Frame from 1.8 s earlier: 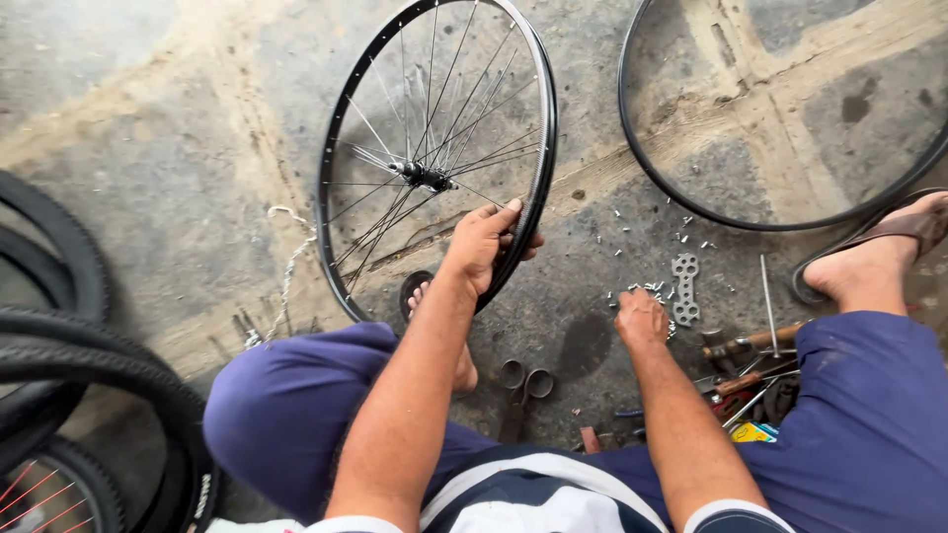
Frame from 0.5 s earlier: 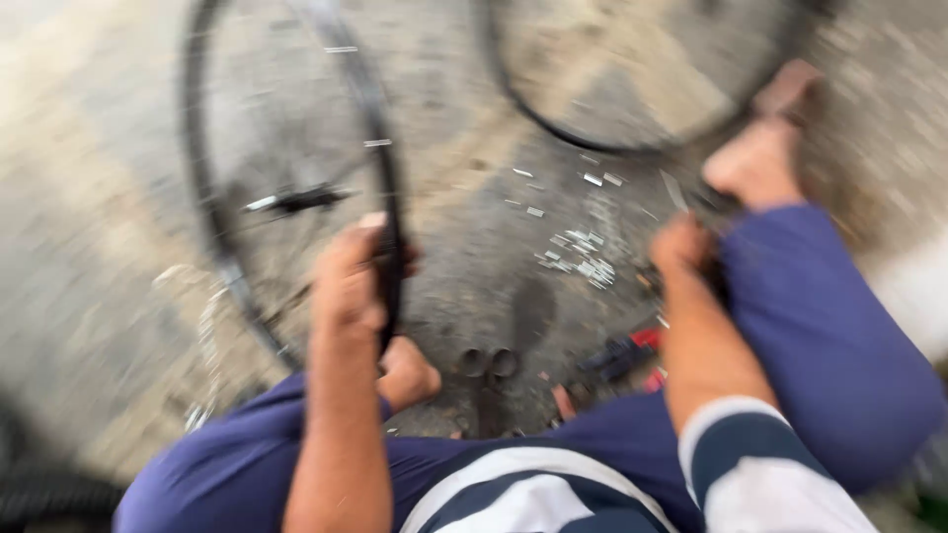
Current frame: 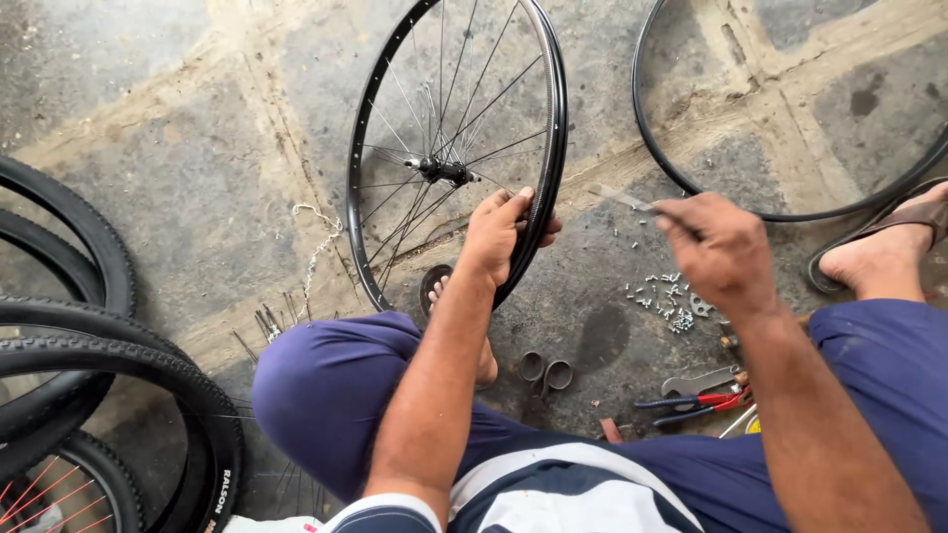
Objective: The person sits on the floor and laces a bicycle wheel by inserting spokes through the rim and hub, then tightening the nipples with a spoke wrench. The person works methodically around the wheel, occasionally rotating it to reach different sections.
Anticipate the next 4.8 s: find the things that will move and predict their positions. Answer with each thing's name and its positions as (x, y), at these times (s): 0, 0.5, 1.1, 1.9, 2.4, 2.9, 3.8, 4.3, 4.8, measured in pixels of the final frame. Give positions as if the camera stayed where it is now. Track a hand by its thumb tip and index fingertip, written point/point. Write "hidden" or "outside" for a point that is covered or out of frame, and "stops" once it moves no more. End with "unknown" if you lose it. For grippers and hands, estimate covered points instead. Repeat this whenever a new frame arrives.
thin metal nipple driver rod: (643, 206) (598, 216) (581, 278) (611, 250) (594, 238) (549, 275) (589, 333) (544, 280) (562, 337)
left hand: (524, 188)/(531, 198) (527, 184)/(535, 193) (532, 206)/(536, 216) (531, 198)/(538, 209) (531, 196)/(539, 210) (541, 201)/(546, 212) (514, 189)/(525, 199) (501, 184)/(512, 196) (504, 186)/(513, 197)
right hand: (672, 223)/(669, 208) (625, 226)/(616, 212) (594, 283)/(584, 278) (622, 262)/(618, 244) (616, 253)/(606, 234) (546, 284)/(552, 270) (562, 309)/(563, 285) (528, 303)/(528, 279) (541, 305)/(540, 297)

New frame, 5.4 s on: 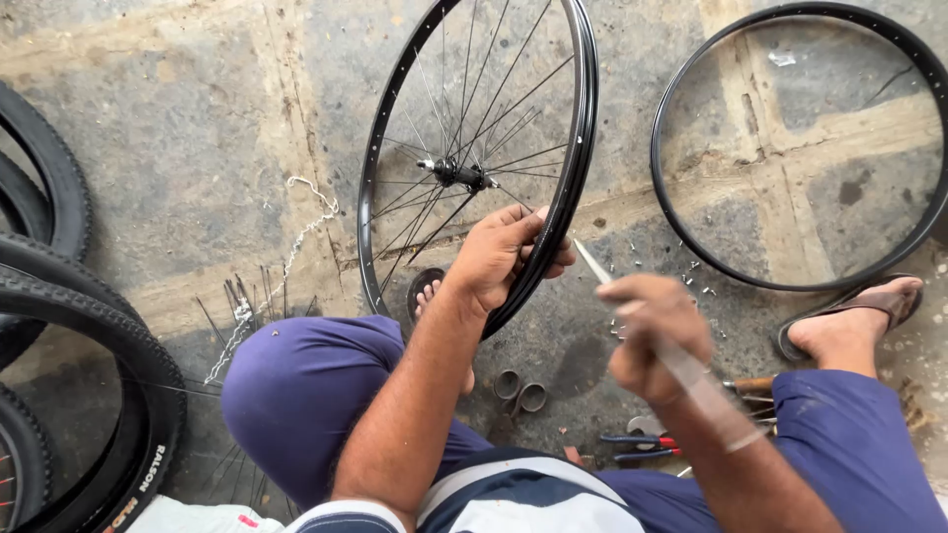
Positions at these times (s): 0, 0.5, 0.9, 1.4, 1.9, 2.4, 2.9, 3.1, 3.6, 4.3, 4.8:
black spoked bicycle wheel: (472, 164) (472, 167) (481, 173) (490, 212) (497, 214) (503, 214) (506, 215) (506, 215) (505, 215) (505, 219) (490, 204)
thin metal nipple driver rod: (659, 341) (719, 212) (669, 228) (585, 335) (547, 383) stops
left hand: (537, 212)/(544, 223) (536, 210)/(542, 222) (553, 217)/(557, 228) (593, 288)/(581, 280) (607, 302)/(597, 296) (629, 299)/(617, 295) (634, 299)/(623, 298) (633, 299)/(622, 297) (633, 297)/(623, 296) (639, 301)/(632, 303) (594, 273)/(590, 276)
right hand: (640, 308)/(631, 301) (685, 211)/(669, 200) (663, 227)/(653, 224) (556, 388)/(569, 382) (606, 329)/(614, 330) (654, 331)/(664, 319) (654, 321)/(672, 309) (652, 320)/(671, 310) (653, 319)/(670, 310) (651, 317)/(665, 310) (616, 292)/(624, 286)

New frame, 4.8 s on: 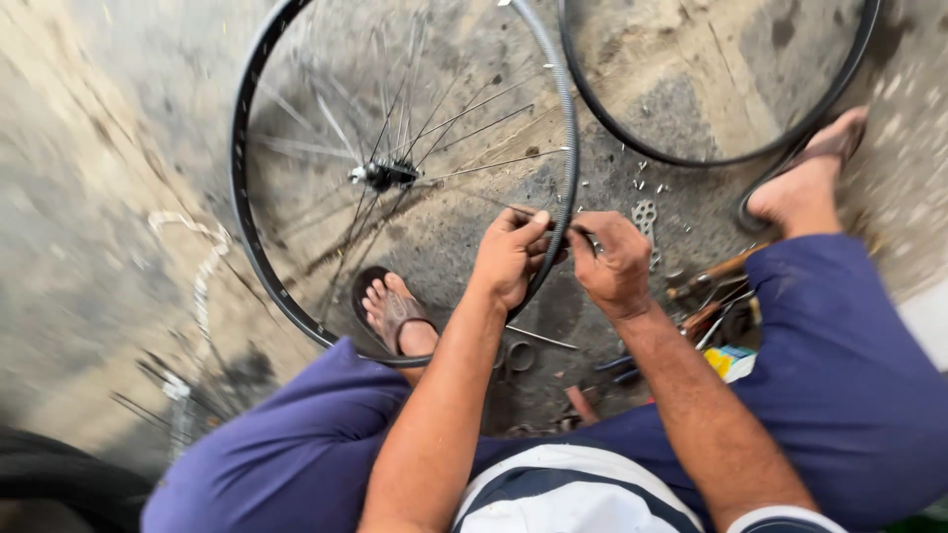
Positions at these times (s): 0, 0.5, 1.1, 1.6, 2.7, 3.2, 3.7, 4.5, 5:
left hand: (542, 212)/(539, 217) (487, 205)/(489, 208) (473, 208)/(474, 209) (475, 208)/(477, 209) (533, 219)/(547, 222) (540, 230)/(531, 220) (553, 231)/(553, 210) (548, 225)/(552, 206) (546, 223)/(551, 204)
right hand: (572, 230)/(580, 223) (542, 232)/(557, 220) (526, 227)/(540, 217) (523, 226)/(536, 216) (566, 238)/(567, 221) (570, 234)/(572, 219) (567, 235)/(568, 225) (605, 272)/(635, 248) (585, 272)/(594, 236)

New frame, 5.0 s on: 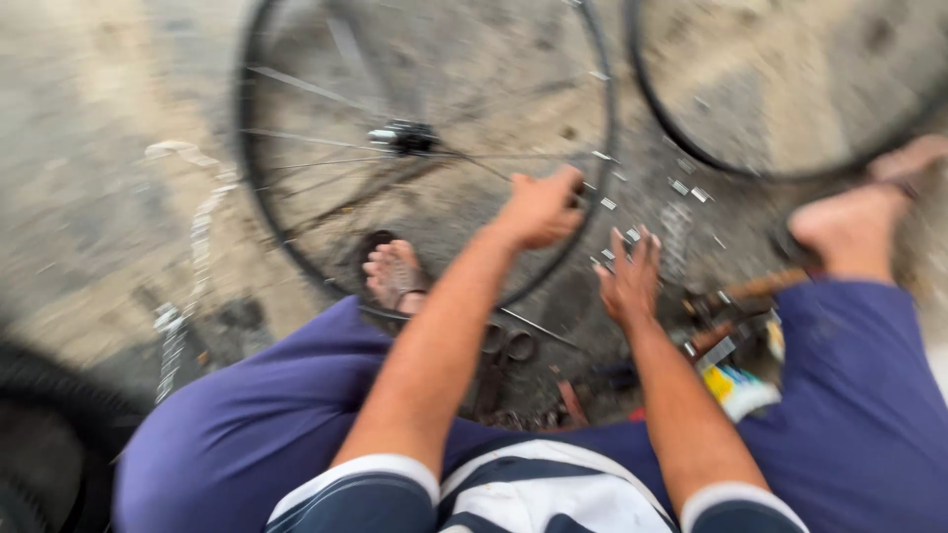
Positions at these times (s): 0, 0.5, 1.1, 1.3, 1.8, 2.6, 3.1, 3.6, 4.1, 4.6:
black spoked bicycle wheel: (424, 133) (440, 118) (436, 121) (435, 120) (433, 118) (420, 103) (431, 87) (431, 88) (426, 94) (425, 94)
handful of silver spoke nipples: (622, 264) (607, 256) (653, 221) (637, 236) hidden hidden hidden hidden hidden hidden
left hand: (571, 212)/(580, 192) (582, 200)/(591, 178) (578, 195)/(587, 177) (578, 196)/(589, 176) (574, 188)/(582, 173) (483, 161)/(471, 163) (447, 137)/(447, 151) (387, 90)/(391, 88) (397, 103)/(383, 103) (386, 135)/(370, 142)
right hand: (601, 267)/(618, 231) (611, 260)/(612, 253) (663, 205)/(660, 209) (632, 215)/(636, 215) (569, 236)/(574, 259) (541, 170)/(544, 197) (549, 194)/(550, 219) (569, 203)/(564, 232) (569, 206)/(565, 235) (562, 199)/(558, 233)

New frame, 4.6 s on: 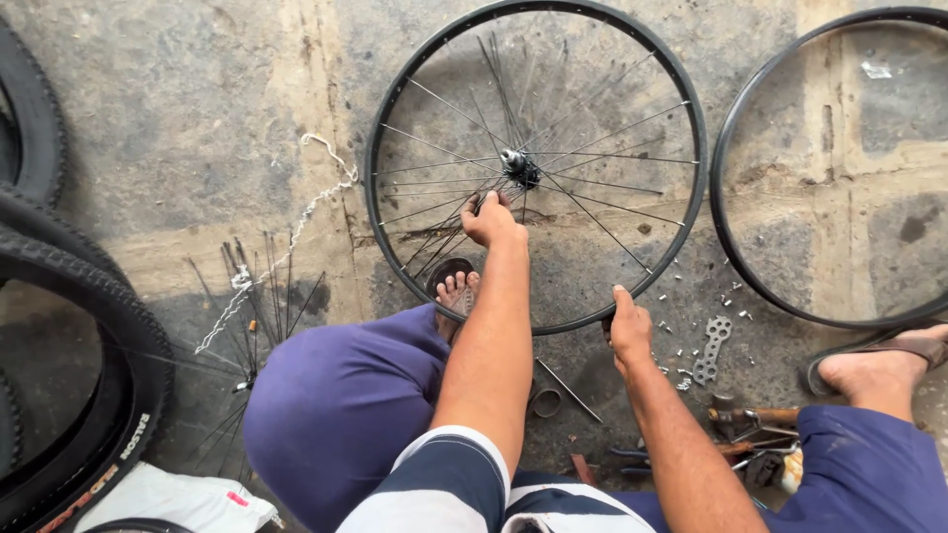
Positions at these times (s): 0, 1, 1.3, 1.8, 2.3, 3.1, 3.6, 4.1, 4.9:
handful of silver spoke nipples: hidden hidden hidden hidden (666, 343) (693, 333) (706, 334) (693, 333) hidden
left hand: (490, 189)/(474, 190) (552, 236)/(561, 247) (562, 225)/(572, 231) (561, 284)/(543, 276) (627, 293)/(617, 294) (649, 283)/(640, 282) (641, 289)/(634, 287) (655, 286)/(644, 284) (650, 287)/(641, 286)
right hand: (621, 286)/(609, 315) (611, 277)/(601, 309) (609, 279)/(602, 316) (616, 294)/(603, 312) (669, 321)/(662, 320) (738, 314)/(687, 308) (720, 321)/(713, 315) (705, 313)/(698, 316) (667, 317)/(673, 308)

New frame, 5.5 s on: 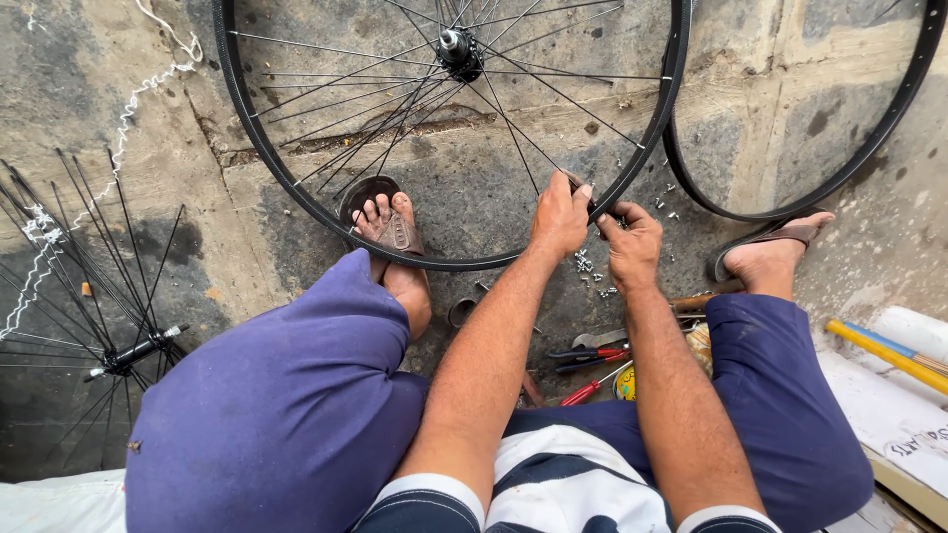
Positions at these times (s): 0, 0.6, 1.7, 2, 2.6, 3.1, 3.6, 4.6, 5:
black spoked bicycle wheel: (455, 53) (450, 103) (443, 52) (443, 51) (440, 52) (442, 47) (442, 51) (450, 46) (453, 46)
handful of silver spoke nipples: hidden (621, 225) hidden hidden hidden (601, 226) (600, 231) hidden hidden
left hand: (585, 189)/(575, 187) (578, 173)/(572, 189) (557, 174)/(553, 167) (560, 168)/(551, 164) (556, 178)/(554, 167) (548, 194)/(545, 187) (548, 196)/(542, 192) (509, 216)/(496, 208) (556, 199)/(545, 192)
right hand: (597, 216)/(601, 207) (594, 221)/(602, 211) (554, 180)/(562, 169) (561, 179)/(567, 170) (575, 198)/(569, 191) (614, 216)/(611, 209) (629, 218)/(619, 219) (567, 205)/(565, 199) (577, 233)/(579, 224)

